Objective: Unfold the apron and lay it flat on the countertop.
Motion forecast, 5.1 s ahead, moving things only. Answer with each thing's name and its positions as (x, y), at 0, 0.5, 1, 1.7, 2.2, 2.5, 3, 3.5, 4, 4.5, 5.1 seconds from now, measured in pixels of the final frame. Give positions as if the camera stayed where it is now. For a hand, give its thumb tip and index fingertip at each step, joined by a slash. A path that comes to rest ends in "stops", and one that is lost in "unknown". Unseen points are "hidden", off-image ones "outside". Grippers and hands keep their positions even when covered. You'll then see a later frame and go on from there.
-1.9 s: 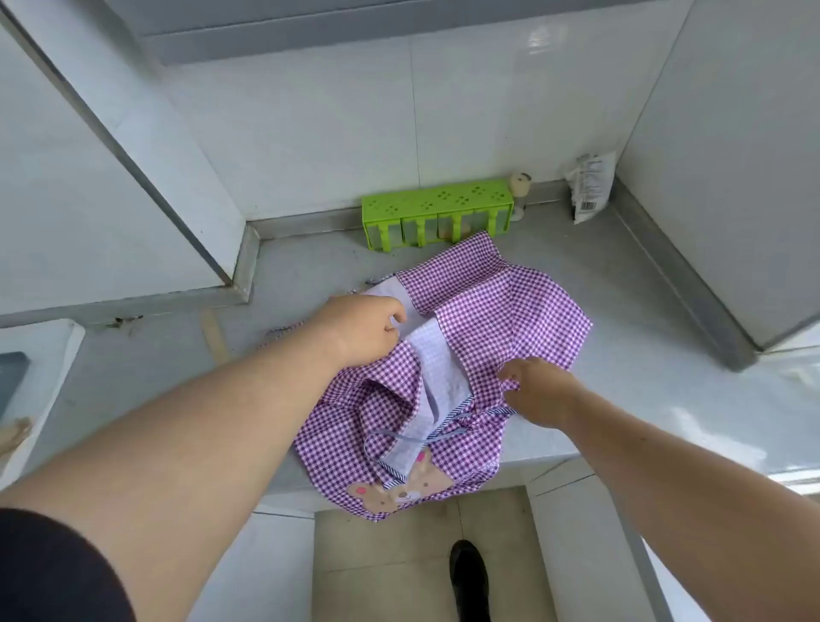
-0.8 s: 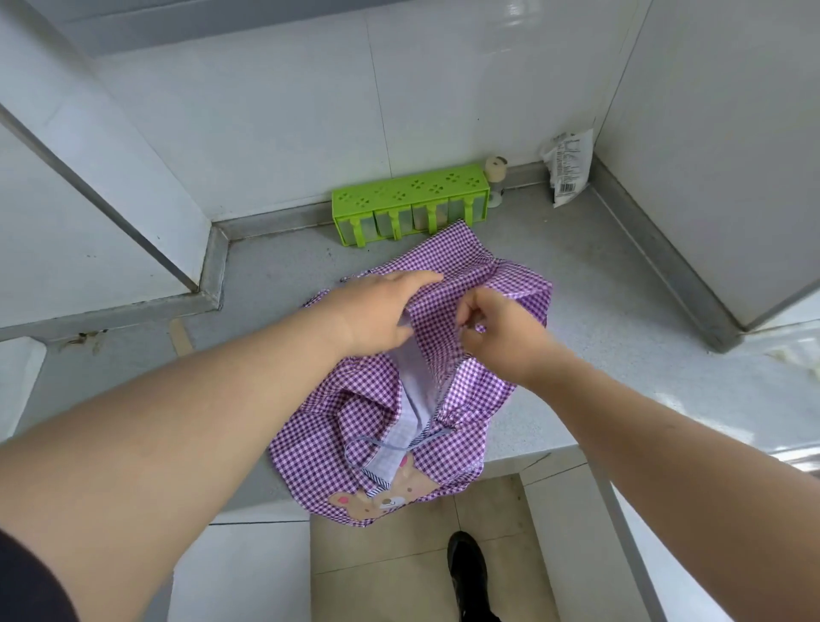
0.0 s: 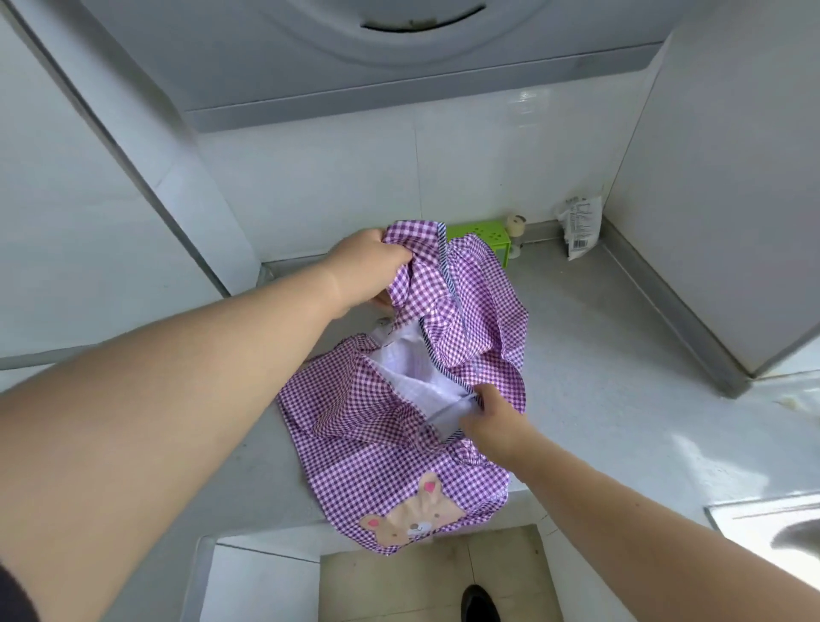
purple gingham apron: (413, 391) (385, 395) (308, 423) (137, 568) outside outside outside outside outside outside outside
left hand: (406, 254)/(413, 266) (280, 229)/(297, 231) outside unknown
right hand: (463, 415)/(465, 399) (404, 407)/(411, 422) (374, 185)/(396, 222) outside/(74, 223) outside (179, 568)/(213, 546) (355, 588)/(396, 411) (489, 562)/(496, 550) outside outside (691, 603)/outside

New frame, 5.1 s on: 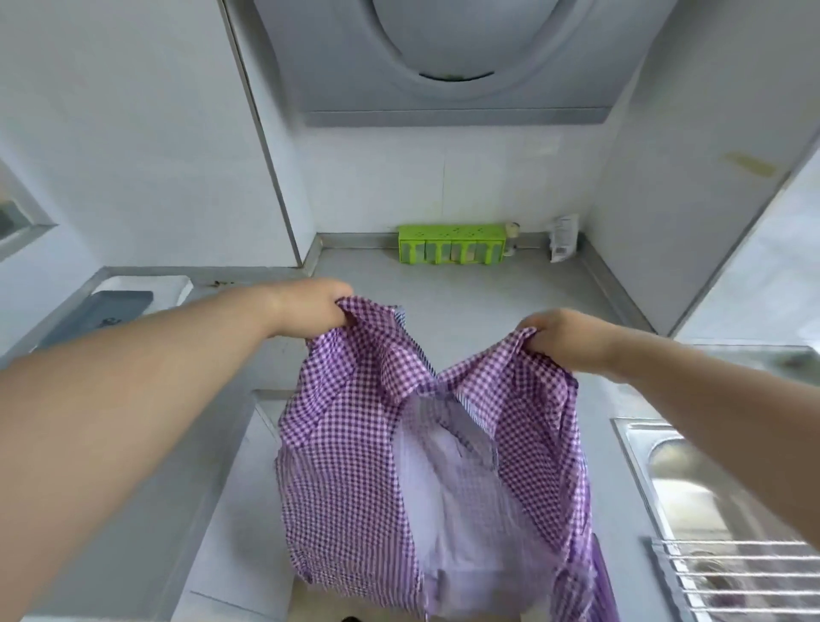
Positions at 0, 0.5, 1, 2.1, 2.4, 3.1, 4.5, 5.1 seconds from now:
purple gingham apron: (429, 468) (434, 394) (409, 332) (441, 299) (438, 313) (428, 332) (429, 335) (437, 325)
left hand: (354, 318)/(342, 328) (338, 244)/(335, 256) (348, 214)/(347, 232) (400, 203)/(391, 226) (401, 226)/(391, 242) (404, 322)/(409, 304) (430, 318)/(434, 312) (455, 297)/(467, 276)
right hand: (536, 342)/(516, 352) (548, 250)/(573, 298) (512, 210)/(511, 223) (508, 231)/(510, 239) (488, 258)/(483, 252) (466, 340)/(448, 314) (461, 313)/(480, 324) (484, 311)/(482, 317)

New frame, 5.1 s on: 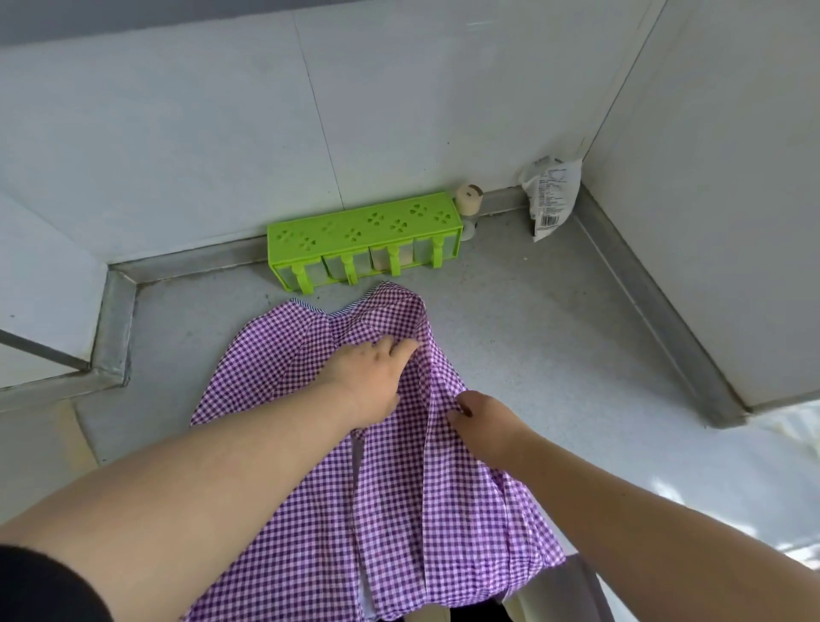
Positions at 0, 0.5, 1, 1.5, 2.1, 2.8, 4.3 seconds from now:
purple gingham apron: (378, 468) (400, 453) (414, 442) (423, 435) (410, 443) (420, 450) (425, 456)
left hand: (399, 390)/(413, 337) (441, 341)/(430, 335) (455, 336)/(430, 312) (459, 356)/(440, 286) (450, 409)/(447, 362) (461, 411)/(459, 359) (480, 406)/(450, 354)
right hand: (455, 408)/(454, 426) (473, 396)/(491, 377) (609, 347)/(603, 346) (572, 366)/(569, 362) (599, 402)/(580, 363) (584, 384)/(561, 339) (653, 387)/(653, 365)

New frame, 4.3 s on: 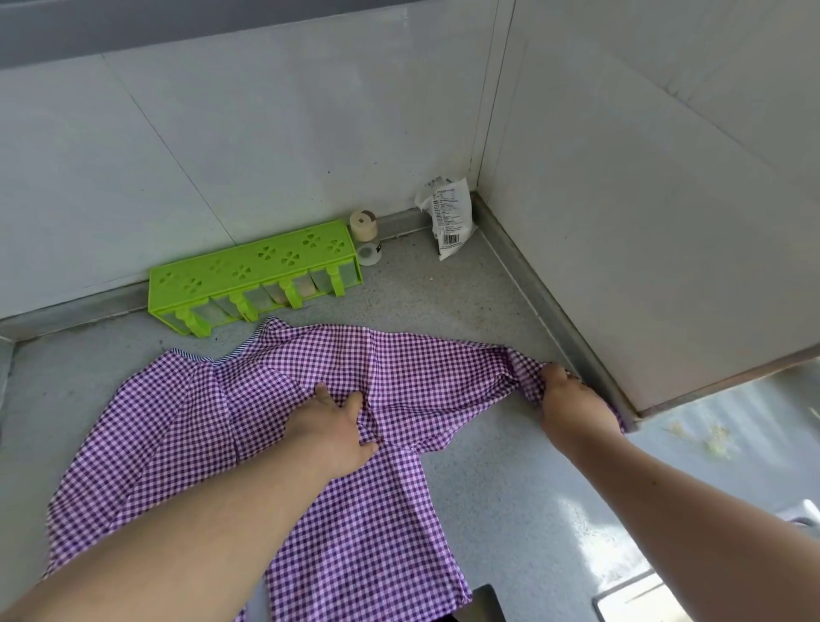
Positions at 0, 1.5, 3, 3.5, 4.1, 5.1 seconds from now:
purple gingham apron: (320, 500) (317, 500) (215, 544) (206, 546) (208, 546) (158, 566)
left hand: (380, 439)/(353, 386) (369, 443)/(355, 388) (58, 525)/(83, 510) (105, 538)/(136, 524) (71, 530)/(87, 520) outside
right hand: (551, 401)/(551, 377) (497, 403)/(509, 402) (211, 521)/(219, 425) (218, 518)/(221, 424) (219, 516)/(224, 422) (122, 532)/(158, 438)

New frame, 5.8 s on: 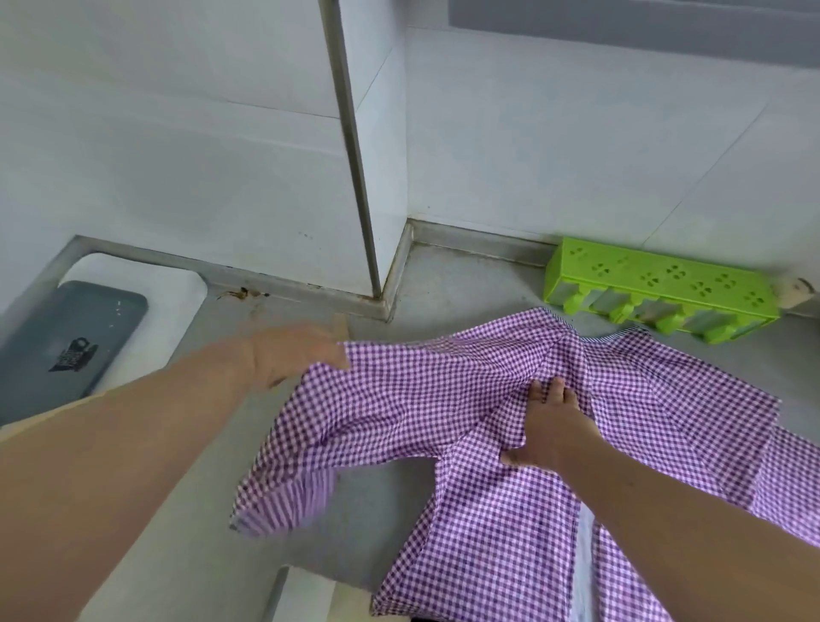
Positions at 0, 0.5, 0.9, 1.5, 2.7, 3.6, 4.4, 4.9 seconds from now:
purple gingham apron: (538, 485) (540, 480) (548, 486) (552, 485) (551, 483) (572, 500) (585, 509) (587, 512)
left hand: (357, 363)/(344, 377) (289, 326)/(272, 326) (366, 436)/(392, 394) (369, 402)/(366, 399) (334, 367)/(338, 341) (424, 476)/(406, 480) (415, 536)/(406, 519) (401, 512)/(391, 507)
right hand: (496, 454)/(543, 375) (499, 454)/(545, 374) (498, 452)/(544, 373) (497, 452)/(543, 376) (496, 452)/(543, 375) (513, 486)/(528, 433) (541, 544)/(569, 465) (546, 549)/(569, 465)

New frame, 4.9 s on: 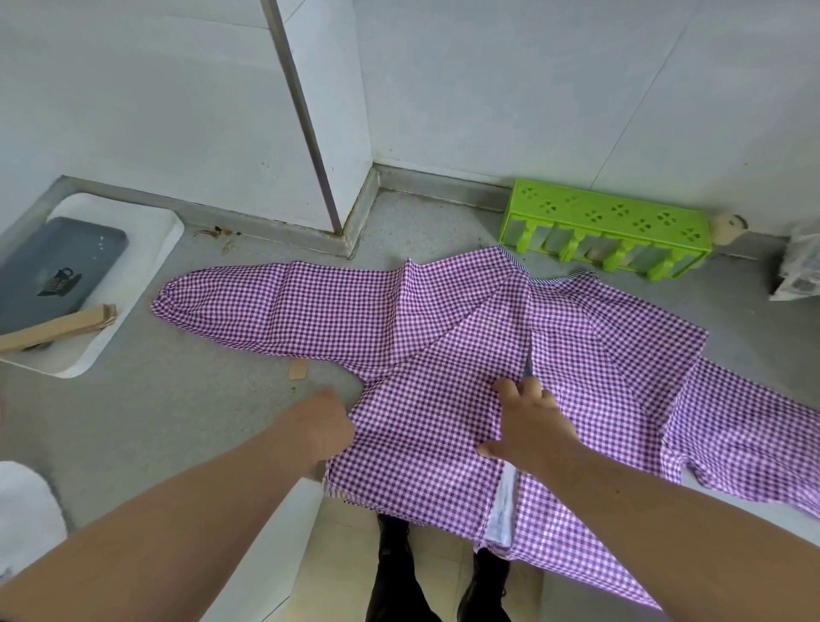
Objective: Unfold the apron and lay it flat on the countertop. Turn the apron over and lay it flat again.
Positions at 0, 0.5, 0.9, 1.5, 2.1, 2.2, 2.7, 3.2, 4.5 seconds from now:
purple gingham apron: (512, 417) (520, 407) (511, 408) (511, 412) (513, 402) (516, 399) (512, 394) (513, 385) (563, 407)
left hand: (346, 415)/(338, 412) (405, 457)/(445, 368) (410, 458)/(450, 368) (451, 420)/(453, 342) (452, 394)/(451, 319) (451, 381)/(453, 315) (458, 383)/(464, 308) (459, 291)/(457, 257) (467, 190)/(450, 215)
right hand: (473, 447)/(503, 381) (523, 504)/(500, 481) (500, 502)/(494, 489) (549, 446)/(564, 375) (662, 390)/(641, 344) (697, 405)/(673, 341) (635, 401)/(691, 362) (654, 318)/(666, 298) (810, 298)/(771, 301)

